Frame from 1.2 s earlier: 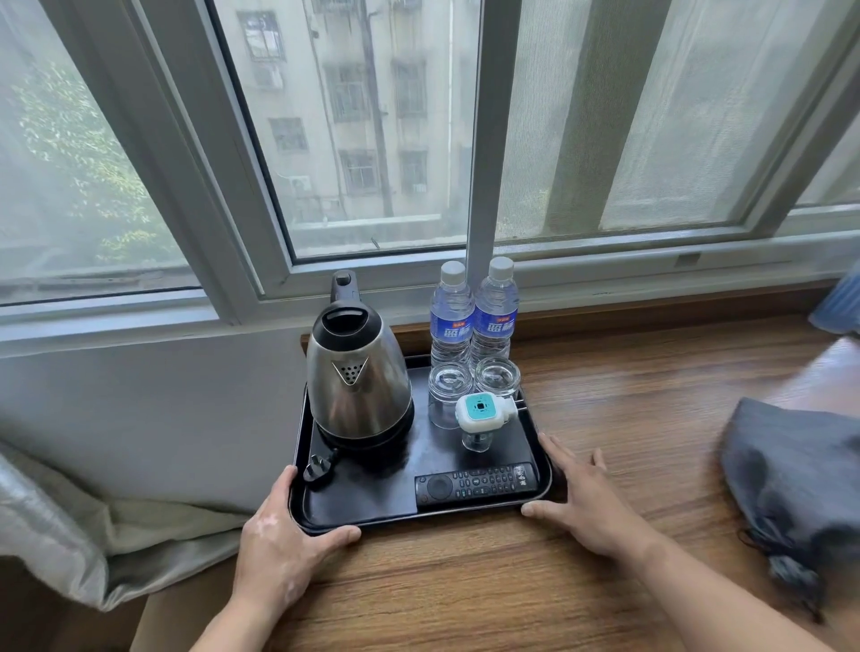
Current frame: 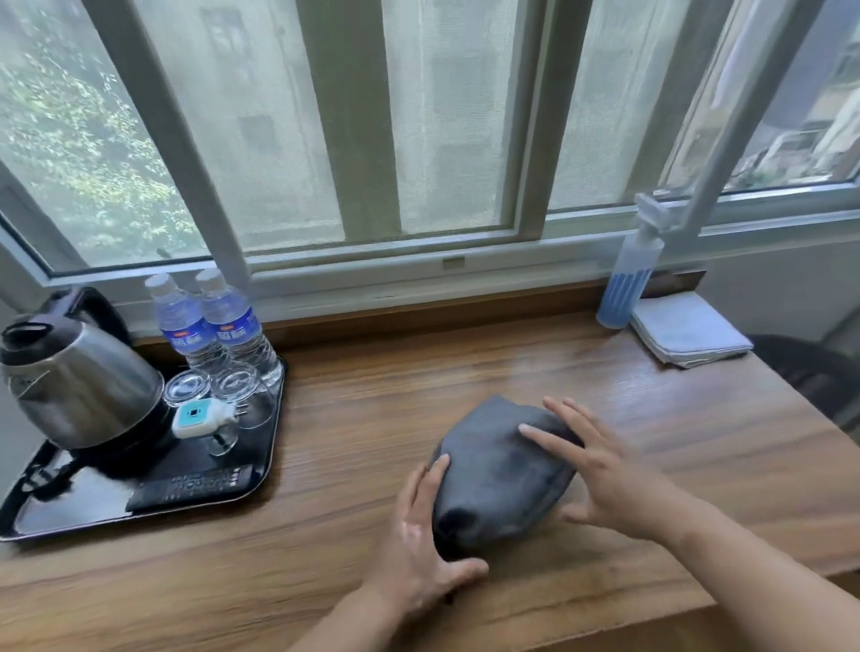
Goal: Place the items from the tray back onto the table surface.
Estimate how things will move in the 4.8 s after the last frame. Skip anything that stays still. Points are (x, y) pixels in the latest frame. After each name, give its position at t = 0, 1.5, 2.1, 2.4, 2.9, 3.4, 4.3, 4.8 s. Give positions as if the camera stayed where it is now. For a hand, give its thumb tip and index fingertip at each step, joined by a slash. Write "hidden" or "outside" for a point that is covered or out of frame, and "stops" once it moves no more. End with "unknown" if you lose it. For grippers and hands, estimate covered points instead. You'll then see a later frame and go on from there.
gray drawstring hair dryer bag: (500, 470) (429, 425) (432, 422) (417, 421) (406, 423) (345, 408) (339, 405) (334, 405)
left hand: (491, 573)/(450, 459) (376, 396)/(365, 376) (399, 421)/(389, 397) (390, 425)/(371, 388) (363, 448)/(365, 411) (294, 433)/(292, 396) (286, 479)/(298, 472) (269, 485)/(285, 476)
right hand: (555, 511)/(526, 423) (477, 417)/(475, 414) (470, 469)/(451, 394) (473, 468)/(466, 387) (427, 445)/(429, 373) (362, 429)/(368, 365) (409, 455)/(408, 442) (417, 452)/(410, 446)

